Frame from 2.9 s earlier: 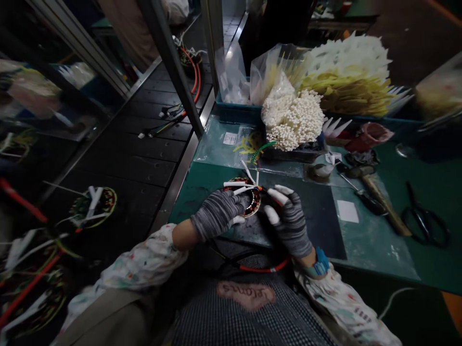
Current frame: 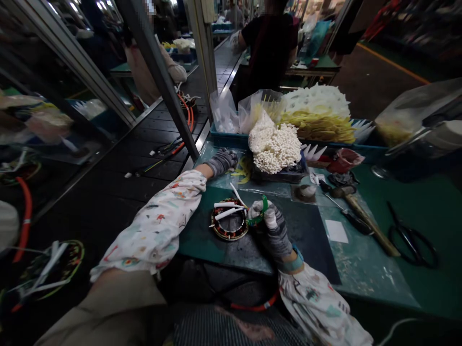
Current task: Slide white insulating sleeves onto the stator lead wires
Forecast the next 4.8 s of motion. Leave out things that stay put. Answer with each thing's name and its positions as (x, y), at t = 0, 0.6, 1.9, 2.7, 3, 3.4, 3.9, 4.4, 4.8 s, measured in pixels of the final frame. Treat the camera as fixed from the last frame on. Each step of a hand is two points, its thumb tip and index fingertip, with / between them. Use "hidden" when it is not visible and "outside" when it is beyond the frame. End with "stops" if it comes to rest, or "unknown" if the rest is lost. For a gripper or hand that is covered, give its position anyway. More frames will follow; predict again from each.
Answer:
stator with orange cable: (230, 220) (232, 221) (230, 220) (232, 227) (232, 227) (242, 234) (246, 234) (255, 229) (255, 224)
right hand: (265, 207)/(253, 210) (263, 193)/(258, 191) (227, 229)/(224, 219) (227, 247)/(222, 238) (237, 249)/(227, 243) (241, 248)/(239, 240) (246, 245)/(243, 229) (256, 242)/(252, 235) (252, 236)/(250, 218)

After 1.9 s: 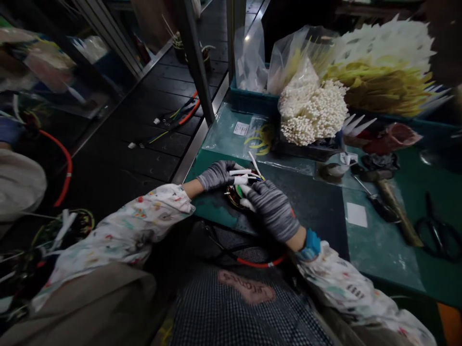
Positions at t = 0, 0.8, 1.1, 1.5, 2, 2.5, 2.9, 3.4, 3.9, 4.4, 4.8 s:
stator with orange cable: (244, 190) (246, 197) (246, 197) (256, 204) (261, 205) (271, 202) (272, 197) (255, 185) stops
white cable tie: hidden hidden hidden hidden hidden hidden hidden hidden hidden (273, 208) (258, 200)
left hand: (249, 183)/(244, 175) (241, 217)/(238, 180) (238, 212)/(235, 179) (247, 218)/(248, 186) (262, 224)/(255, 185) (263, 216)/(274, 180) (264, 210)/(273, 176) (247, 193)/(254, 190) (260, 206)/(262, 196) (258, 206)/(257, 196) (258, 206)/(257, 198)
right hand: (241, 198)/(238, 188) (238, 215)/(234, 206) (250, 218)/(240, 211) (253, 217)/(251, 210) (258, 216)/(258, 201) (269, 214)/(265, 207) (266, 208)/(266, 190) (274, 177)/(265, 174) (319, 138)/(333, 140) (311, 188)/(325, 189) (268, 223)/(261, 220)

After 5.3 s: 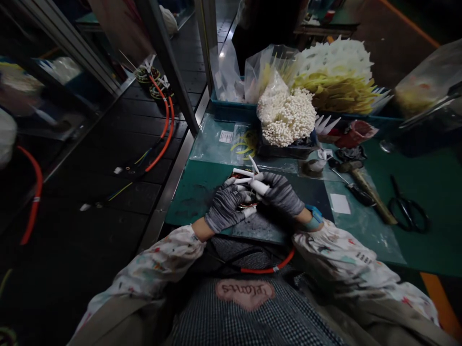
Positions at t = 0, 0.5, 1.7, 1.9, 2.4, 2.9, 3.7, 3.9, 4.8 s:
stator with orange cable: (244, 191) (244, 192) (248, 197) (249, 200) (246, 191) stops
white cable tie: (249, 195) (249, 196) (268, 198) (271, 196) (268, 175) stops
white cable tie: hidden hidden hidden hidden hidden (285, 206) (254, 188) (254, 209) (251, 202)
left hand: (252, 206)/(250, 202) (253, 207)/(248, 203) (237, 212)/(240, 203) (241, 218)/(244, 208) (257, 211)/(245, 201) (255, 218)/(249, 201) (251, 211)/(250, 202) stops
right hand: (249, 183)/(246, 185) (254, 194)/(252, 192) (245, 185)/(237, 178) (248, 179)/(242, 168) (266, 135)/(265, 129) (305, 171)/(308, 171) (259, 215)/(255, 210) (254, 197)/(251, 191) (255, 213)/(249, 212)

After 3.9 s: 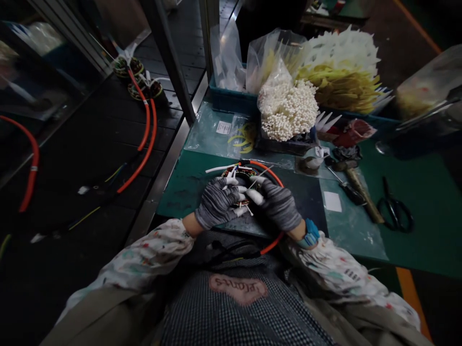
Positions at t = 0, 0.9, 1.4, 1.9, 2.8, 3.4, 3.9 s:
small glue bottle: (313, 162) (313, 162) (313, 162) (313, 162) (313, 162) (313, 162) (323, 164)
left hand: (246, 206)/(245, 198) (245, 207)/(243, 198) (246, 205)/(242, 198) (245, 209)/(244, 198) (240, 214)/(246, 199) (227, 202)/(213, 203) (246, 174)/(242, 167)
right hand: (250, 192)/(247, 186) (250, 208)/(244, 207) (249, 195)/(244, 186) (248, 211)/(242, 207) (286, 179)/(286, 179) (322, 177)/(323, 173) (324, 164)/(328, 166)

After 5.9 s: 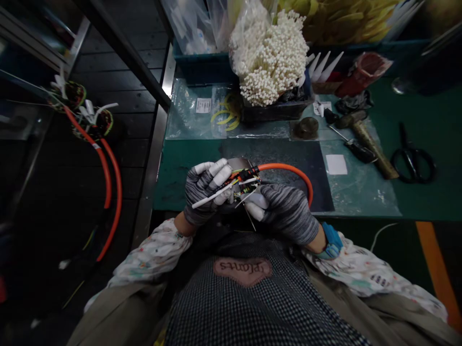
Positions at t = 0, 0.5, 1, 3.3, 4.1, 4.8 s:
stator with orange cable: (239, 185) (250, 180) (260, 172) (113, 136) (81, 86) (81, 86)
small glue bottle: (253, 195) (269, 187) (272, 182) (309, 119) stops
left hand: (227, 190)/(234, 171) (252, 177)/(263, 164) (270, 159)/(271, 155) (149, 118)/(150, 119) unknown
right hand: (245, 199)/(258, 204) (268, 192)/(265, 189) (273, 186)/(269, 183) (229, 208)/(221, 210) (105, 214)/(119, 190) (309, 160)/(295, 154)

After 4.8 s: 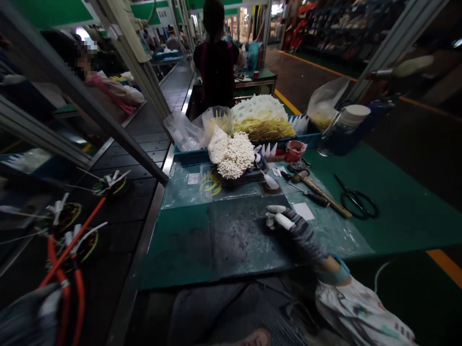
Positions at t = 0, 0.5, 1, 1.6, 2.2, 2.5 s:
black scissors: (354, 200) (344, 191) (315, 197) (266, 207) (261, 213) (263, 213)
right hand: (274, 214)/(266, 210) (339, 195)/(339, 189) unknown

